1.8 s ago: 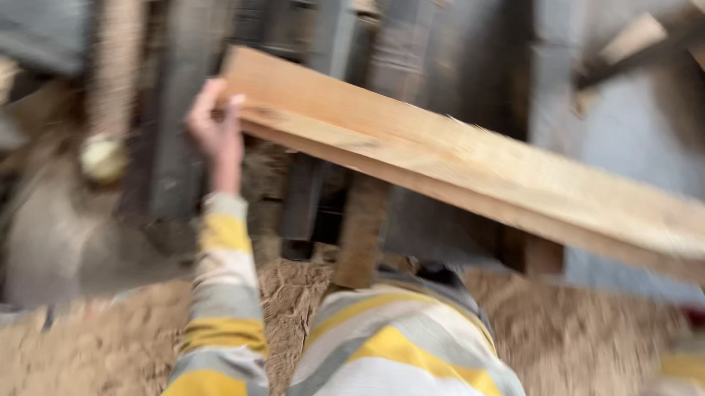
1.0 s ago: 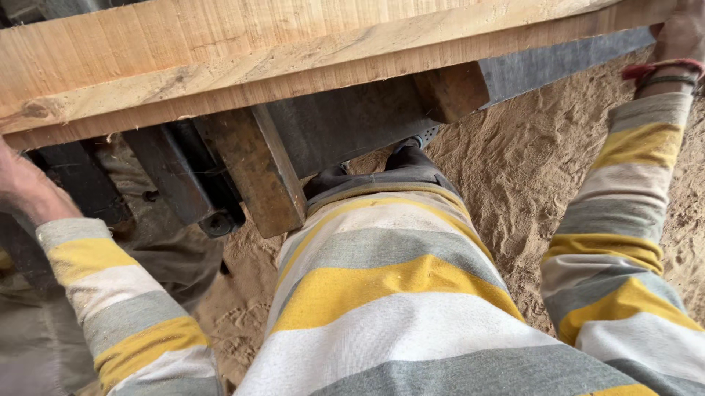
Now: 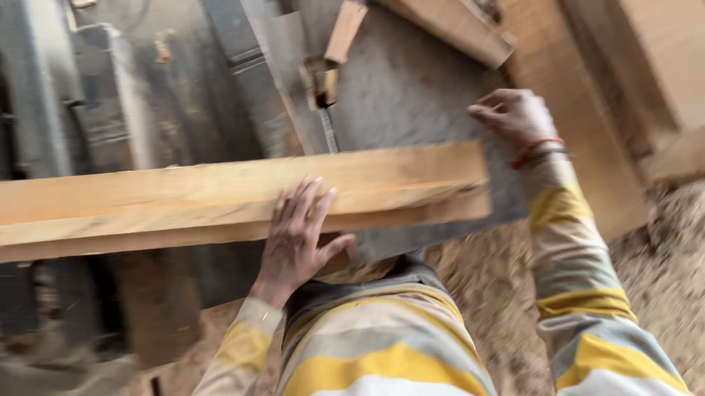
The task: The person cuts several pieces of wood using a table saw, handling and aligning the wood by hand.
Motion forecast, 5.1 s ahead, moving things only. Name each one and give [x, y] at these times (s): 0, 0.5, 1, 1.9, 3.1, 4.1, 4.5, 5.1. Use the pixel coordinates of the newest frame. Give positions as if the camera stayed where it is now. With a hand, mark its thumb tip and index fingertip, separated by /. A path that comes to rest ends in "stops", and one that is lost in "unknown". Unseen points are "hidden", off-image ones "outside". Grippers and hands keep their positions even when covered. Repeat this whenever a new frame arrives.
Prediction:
long wooden plank with dark streak: [209, 218] [279, 195] [270, 196] [281, 204] [283, 221] outside outside outside
wide saw-marked plank with knot: [209, 189] [244, 187] [241, 195] [255, 199] [201, 192] stops
long wood offcut: [452, 22] outside hidden hidden hidden hidden hidden hidden
tiny wood sliver: [329, 86] [329, 86] [329, 86] [372, 98] hidden hidden hidden hidden
left hand: [357, 237]/[332, 188] [419, 222]/[370, 179] [421, 225]/[373, 180] [414, 224]/[367, 182] [363, 224]/[340, 202] outside/[695, 223] [690, 249]/[683, 214] [567, 226]/[541, 230]
right hand: [474, 110]/[481, 106] outside [352, 16]/[343, 13] [376, 89]/[372, 84] [477, 203]/[489, 163] outside outside outside

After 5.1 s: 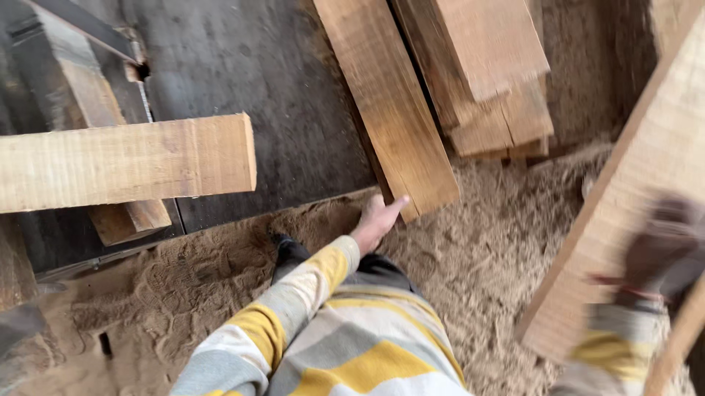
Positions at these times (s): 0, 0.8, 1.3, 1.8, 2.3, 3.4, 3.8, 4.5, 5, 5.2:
wide saw-marked plank with knot: [44, 173] [44, 173] [44, 173] [44, 173] [44, 173] [44, 173] [44, 173] [2, 206] outside outside
long yellowish wooden plank: [369, 61] [286, 68] [286, 116] [291, 126] [318, 172] [168, 224] [108, 260] [20, 161] outside outside
left hand: [403, 198]/[389, 204] [323, 211]/[320, 205] [323, 272]/[309, 258] [279, 274]/[277, 273] [304, 202]/[325, 216] [274, 303]/[289, 301] [170, 290]/[183, 297] outside outside outside
right hand: [574, 206]/[603, 184] [368, 211]/[380, 219] [356, 250]/[349, 242] [285, 207]/[297, 182] [344, 269]/[353, 237] [337, 357]/[346, 329] [185, 330]/[162, 302] outside outside outside

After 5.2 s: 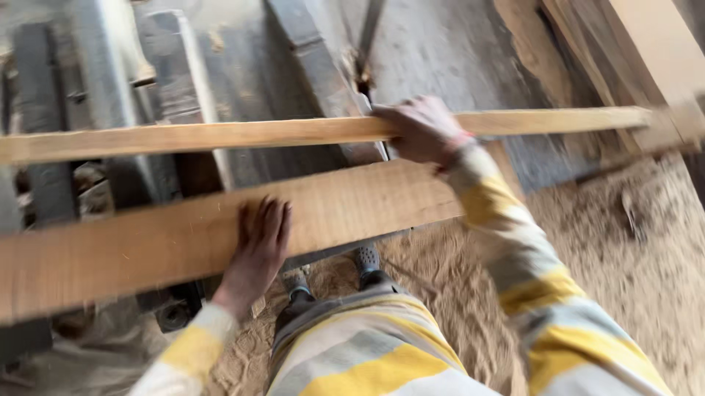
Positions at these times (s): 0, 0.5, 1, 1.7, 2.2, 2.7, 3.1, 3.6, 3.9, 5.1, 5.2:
wide saw-marked plank with knot: [242, 229] [290, 245] [290, 245] [290, 245] [290, 245] [290, 245] [290, 245] [290, 245] [290, 245] [250, 316] [253, 314]
long yellowish wooden plank: [308, 132] [258, 124] [242, 119] [233, 107] [240, 114] [217, 118] [169, 137] [153, 188] [191, 227] [340, 237] [295, 242]
left hand: [278, 241]/[286, 202] [203, 171]/[153, 112] [203, 148]/[165, 119] [157, 149]/[110, 121] [162, 157]/[120, 125] [156, 161]/[116, 131] [166, 159]/[128, 140] [156, 138]/[127, 172] [159, 193]/[190, 212] [198, 336]/[151, 319] [180, 330]/[157, 314]
right hand: [391, 129]/[374, 115] [315, 120]/[301, 102] [298, 137]/[306, 99] [275, 118]/[273, 66] [280, 126]/[277, 71] [277, 123]/[268, 68] [261, 107]/[284, 58] [243, 117]/[244, 127] [244, 180]/[225, 170] [312, 244]/[279, 233] [314, 242]/[274, 234]

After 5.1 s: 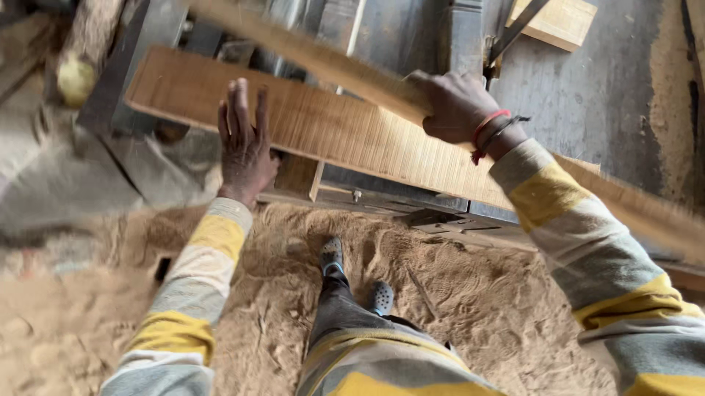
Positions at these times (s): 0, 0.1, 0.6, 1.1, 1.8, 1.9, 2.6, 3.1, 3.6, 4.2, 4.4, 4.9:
wide saw-marked plank with knot: [352, 134] [353, 133] [349, 133] [350, 124] [379, 97] [372, 99] [361, 85] [348, 128] [341, 185] [341, 185] [341, 185] [336, 144]
long yellowish wooden plank: [463, 121] [417, 104] [401, 107] [390, 106] [398, 64] [391, 66] [386, 50] [377, 94] [365, 119] [339, 146] [334, 146] [340, 165]
left hand: [270, 147]/[262, 89] [258, 134]/[270, 87] [262, 144]/[283, 76] [260, 109]/[284, 57] [281, 113]/[278, 53] [282, 113]/[281, 51] [270, 79]/[276, 23] [262, 141]/[260, 60] [273, 111]/[270, 89] [252, 135]/[253, 101] [257, 126]/[255, 96] [250, 122]/[229, 110]
right hand: [432, 114]/[410, 86] [434, 114]/[404, 86] [422, 137]/[415, 95] [435, 182]/[434, 119] [407, 141]/[442, 106] [405, 140]/[441, 104] [380, 108]/[393, 29] [371, 153]/[403, 75] [391, 136]/[407, 115] [376, 152]/[388, 118] [382, 151]/[385, 113] [377, 169]/[391, 151]

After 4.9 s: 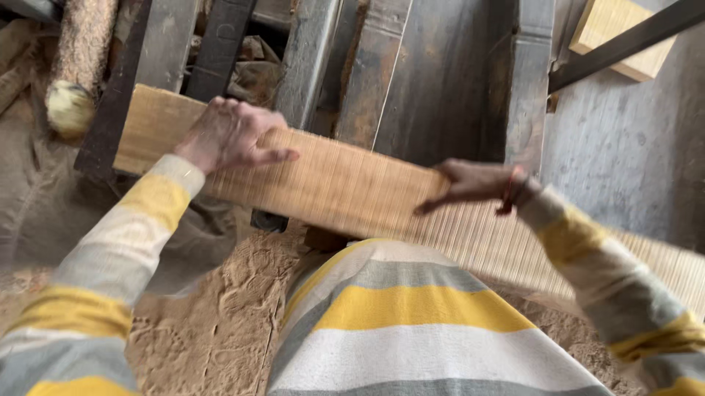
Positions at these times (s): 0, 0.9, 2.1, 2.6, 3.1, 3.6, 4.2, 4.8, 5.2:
wide saw-marked plank with knot: [397, 204] [392, 120] [394, 93] [429, 107] [487, 124] [417, 46] outside outside outside
long yellowish wooden plank: [386, 200] [409, 162] [401, 131] [423, 142] [448, 146] [381, 79] [364, 38] [367, 26] [366, 16]
left hand: [292, 155]/[265, 132] [323, 170]/[297, 101] [138, 55]/[159, 80] [302, 97]/[249, 28] [370, 149]/[357, 75] [293, 82]/[275, 7] [271, 37]/outside [274, 31]/outside [280, 22]/outside
right hand: [426, 209]/[436, 177] [464, 203]/[480, 144] [467, 167]/[501, 84] [441, 163]/[478, 96] [471, 176]/[530, 116] [402, 108]/[458, 37] [390, 64]/outside [392, 55]/outside [396, 45]/outside

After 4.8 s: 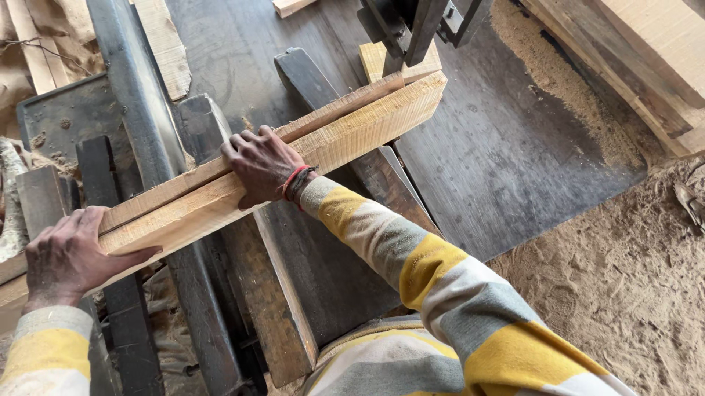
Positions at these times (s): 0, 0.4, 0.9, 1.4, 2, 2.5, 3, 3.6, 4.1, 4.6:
wide saw-marked plank with knot: [198, 178] [192, 172] [196, 169] [197, 160] [192, 152] [173, 156] [180, 233] [345, 235] [340, 247] [370, 260]
long yellowish wooden plank: [215, 204] [209, 199] [206, 200] [207, 194] [201, 193] [186, 193] [196, 262] [353, 260] [353, 269] [389, 283]
small rectangular wood block: hidden hidden hidden hidden hidden [408, 104] [408, 104] [408, 104] [408, 104] [381, 130]
left hand: [155, 255]/[105, 223] [154, 248]/[101, 216] [152, 248]/[100, 211] [151, 244]/[97, 208] [145, 241]/[101, 201] [146, 240]/[94, 210] [152, 310]/[103, 284] [332, 284]/[288, 244] [365, 282]/[325, 226] [359, 305]/[350, 237]
right hand: [242, 208]/[236, 147] [240, 200]/[233, 139] [241, 198]/[235, 139] [240, 199]/[232, 132] [237, 195]/[234, 131] [240, 192]/[231, 131] [243, 258]/[227, 183] [420, 247]/[423, 196] [463, 179]/[441, 163] [377, 142]/[368, 111]

